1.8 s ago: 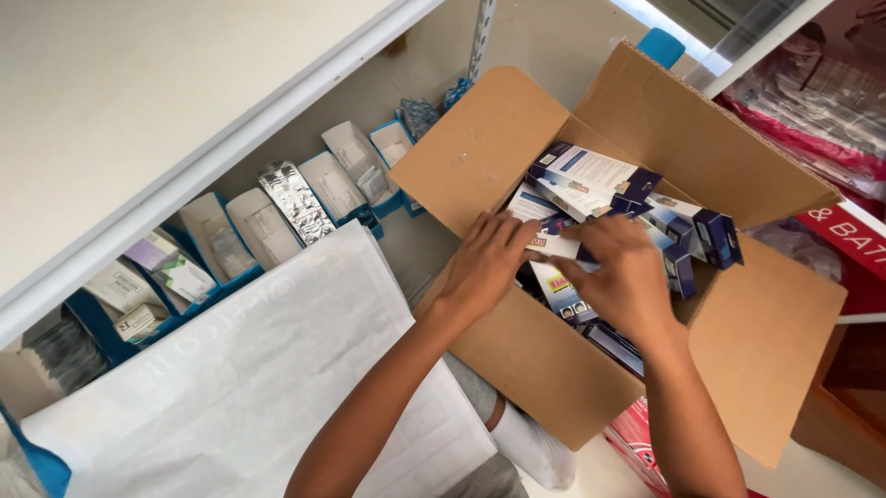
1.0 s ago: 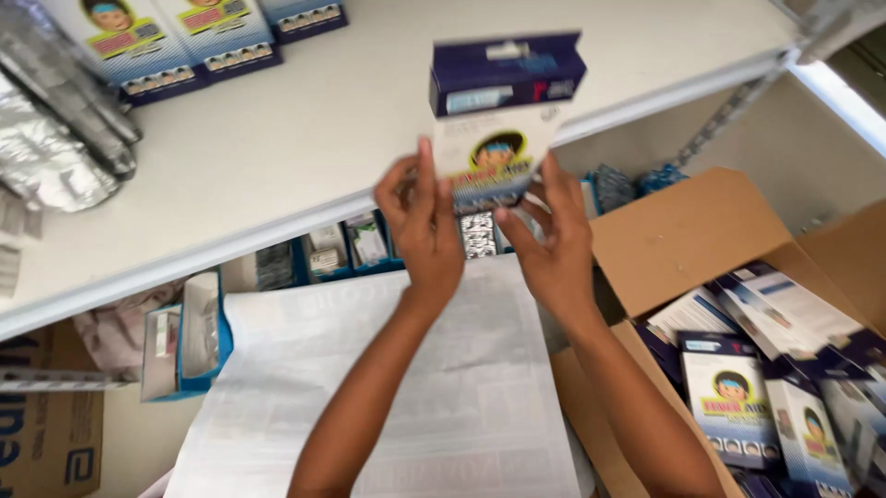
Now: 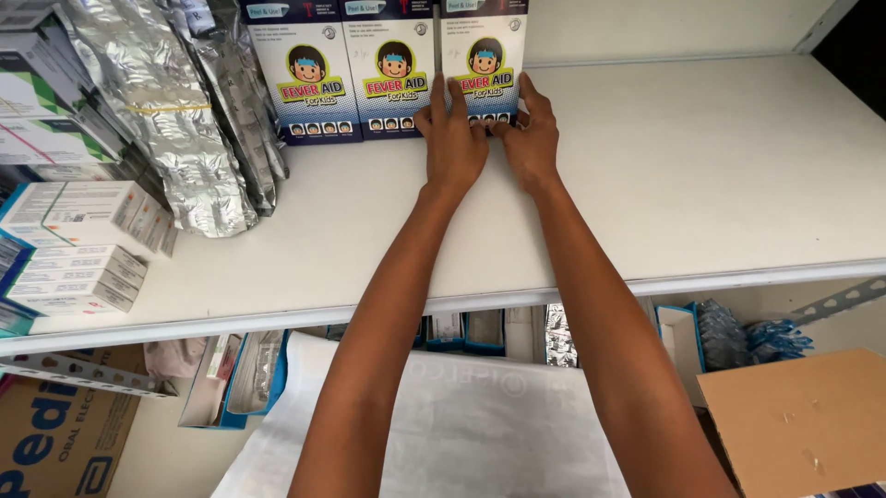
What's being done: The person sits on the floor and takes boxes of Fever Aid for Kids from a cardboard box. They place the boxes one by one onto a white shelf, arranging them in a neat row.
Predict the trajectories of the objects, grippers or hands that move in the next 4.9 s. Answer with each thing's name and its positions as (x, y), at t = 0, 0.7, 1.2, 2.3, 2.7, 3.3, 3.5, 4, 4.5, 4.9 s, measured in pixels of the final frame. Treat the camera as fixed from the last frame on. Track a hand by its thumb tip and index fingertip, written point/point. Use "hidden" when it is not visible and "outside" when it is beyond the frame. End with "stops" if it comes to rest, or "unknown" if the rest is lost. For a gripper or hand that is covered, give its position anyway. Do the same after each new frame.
Fever Aid for Kids box: (483, 62) (455, 47) (475, 120) stops
Fever Aid for Kids box: outside outside outside outside outside outside outside outside (869, 482) (669, 204)
large white paper sheet: (457, 432) (457, 432) (457, 432) (408, 478) (452, 491) (472, 405) (478, 378) stops
left hand: (476, 128)/(449, 79) (462, 146)/(460, 101) (480, 166)/(475, 138) outside (337, 489)/(305, 439) unknown
right hand: (495, 126)/(525, 75) (496, 122)/(512, 70) (525, 138)/(546, 99) outside/(619, 480) outside outside outside outside outside (668, 283)/(696, 261)

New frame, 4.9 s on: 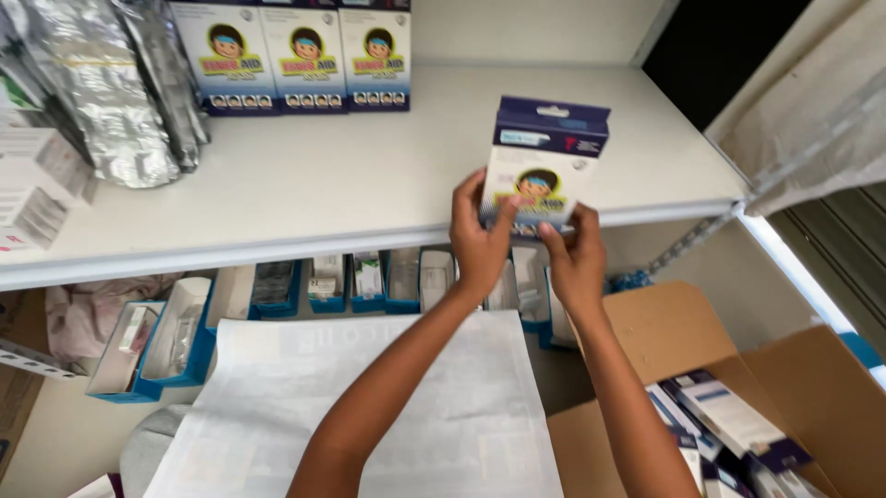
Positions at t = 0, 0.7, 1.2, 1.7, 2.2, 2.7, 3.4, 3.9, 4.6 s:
Fever Aid for Kids box: (541, 169) (479, 50) (466, 40) (457, 30) (449, 28) (463, 21) stops
Fever Aid for Kids box: outside outside outside outside outside outside outside (755, 480) (699, 368)
left hand: (516, 199)/(486, 171) (468, 101)/(450, 86) (471, 93)/(449, 80) (474, 107)/(448, 92) (475, 109)/(449, 92) (469, 112)/(454, 104) (570, 376)/(571, 359) outside/(640, 489) (639, 419)/(640, 400)
right hand: (545, 227)/(563, 210) (464, 118)/(503, 108) (464, 111)/(503, 90) (450, 97)/(489, 70) (449, 95)/(480, 65) (462, 110)/(490, 81) (708, 476)/(728, 465) outside (651, 445)/(733, 411)

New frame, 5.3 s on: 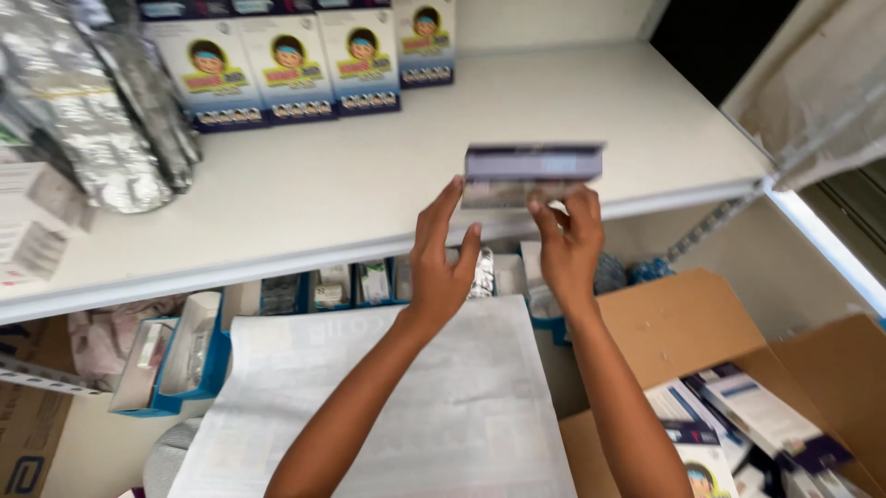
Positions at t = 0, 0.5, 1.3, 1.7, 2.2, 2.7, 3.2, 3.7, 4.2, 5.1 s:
Fever Aid for Kids box: (532, 174) (481, 65) (449, 38) (439, 35) (435, 38) (432, 34) (433, 23) (436, 63) stops
Fever Aid for Kids box: (707, 464) (707, 464) (707, 464) (707, 464) (707, 464) (707, 464) (707, 464) (707, 464) (708, 465) (722, 371)
left hand: (475, 223)/(457, 183) (466, 124)/(434, 83) (464, 111)/(431, 74) (468, 114)/(431, 74) (467, 119)/(436, 78) (465, 125)/(438, 86) (472, 124)/(464, 89) (573, 387)/(572, 375) (653, 483)/(670, 465) (650, 389)/(659, 346)
right hand: (535, 206)/(546, 198) (493, 112)/(504, 91) (473, 76)/(473, 60) (464, 69)/(461, 66) (460, 70)/(461, 67) (460, 64)/(460, 63) (493, 99)/(499, 90) (752, 444)/(763, 425) (712, 491)/(749, 478) (718, 409)/(733, 392)

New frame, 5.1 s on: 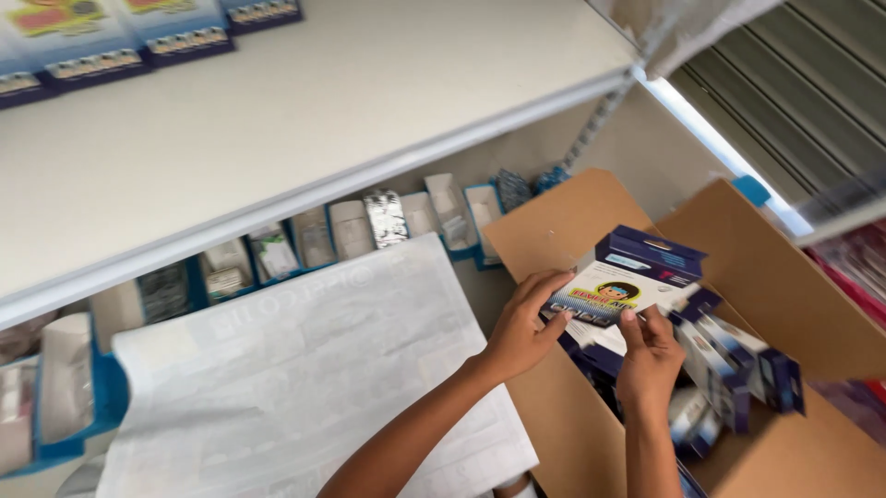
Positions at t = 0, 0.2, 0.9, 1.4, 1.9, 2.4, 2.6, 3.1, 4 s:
Fever Aid for Kids box: (623, 284) (595, 226) (317, 23) outside outside outside outside outside outside
left hand: (567, 314)/(569, 272) (531, 283)/(523, 230) (331, 90)/(256, 20) (318, 61)/(256, 2) (315, 76)/(279, 23) (313, 74)/(274, 32) (301, 72)/(269, 30) (247, 96)/(201, 57) (166, 123)/(94, 88)
right hand: (625, 316)/(635, 297) (581, 262)/(592, 242) (338, 98)/(364, 17) (335, 66)/outside (338, 44)/outside (328, 46)/outside (323, 44)/outside (273, 83)/(263, 20) (199, 119)/(186, 83)

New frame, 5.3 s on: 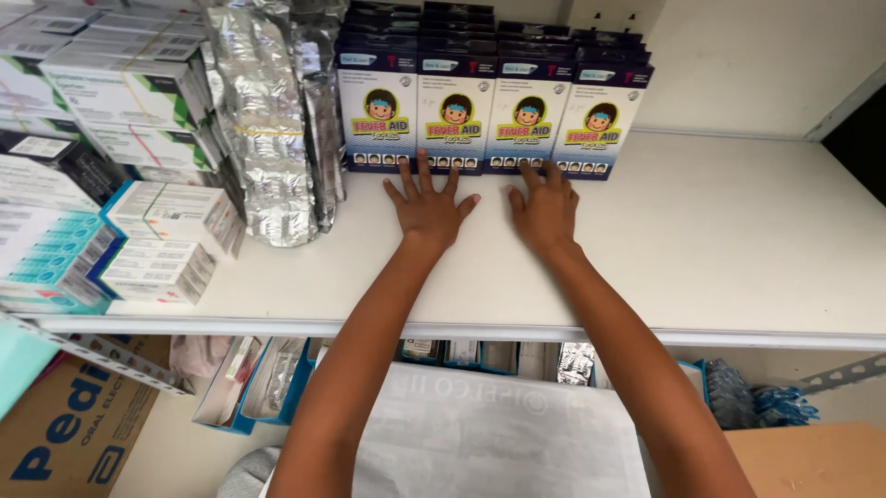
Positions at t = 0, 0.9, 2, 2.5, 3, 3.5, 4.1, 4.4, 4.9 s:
Fever Aid for Kids box: hidden hidden outside outside outside outside (738, 201) (691, 161) (658, 134)
left hand: (476, 196)/(456, 166) (491, 194)/(471, 166) (526, 328)/(526, 298) outside outside (859, 487)/(849, 447) (666, 233)/(670, 193) (649, 199)/(639, 162) (649, 192)/(625, 163)
right hand: (513, 192)/(525, 162) (543, 191)/(558, 164) (735, 418)/(727, 394) outside outside outside (715, 246)/(724, 246) (687, 201)/(700, 190) (657, 165)/(670, 155)

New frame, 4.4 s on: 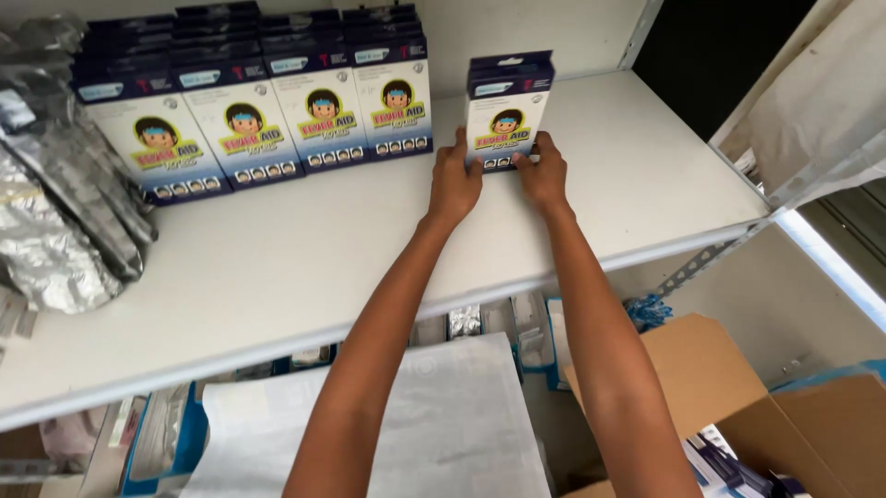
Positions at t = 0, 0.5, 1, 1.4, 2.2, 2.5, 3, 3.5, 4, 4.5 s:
Fever Aid for Kids box: (504, 115) (480, 90) (455, 101) (456, 101) (435, 24) (435, 24) hidden hidden hidden hidden
Fever Aid for Kids box: (701, 494) (701, 494) (701, 494) (701, 494) (701, 494) (701, 494) (701, 494) (702, 460) outside (666, 419)
left hand: (479, 160)/(462, 125) (488, 150)/(461, 125) (482, 158)/(466, 135) (481, 155)/(467, 135) (499, 271)/(503, 244) (516, 432)/(526, 411) (504, 483)/(516, 464) outside outside/(595, 462) (636, 437)/(636, 407)
right hand: (517, 153)/(526, 140) (493, 120)/(502, 107) (474, 102)/(478, 88) (476, 98)/(481, 87) outside unknown

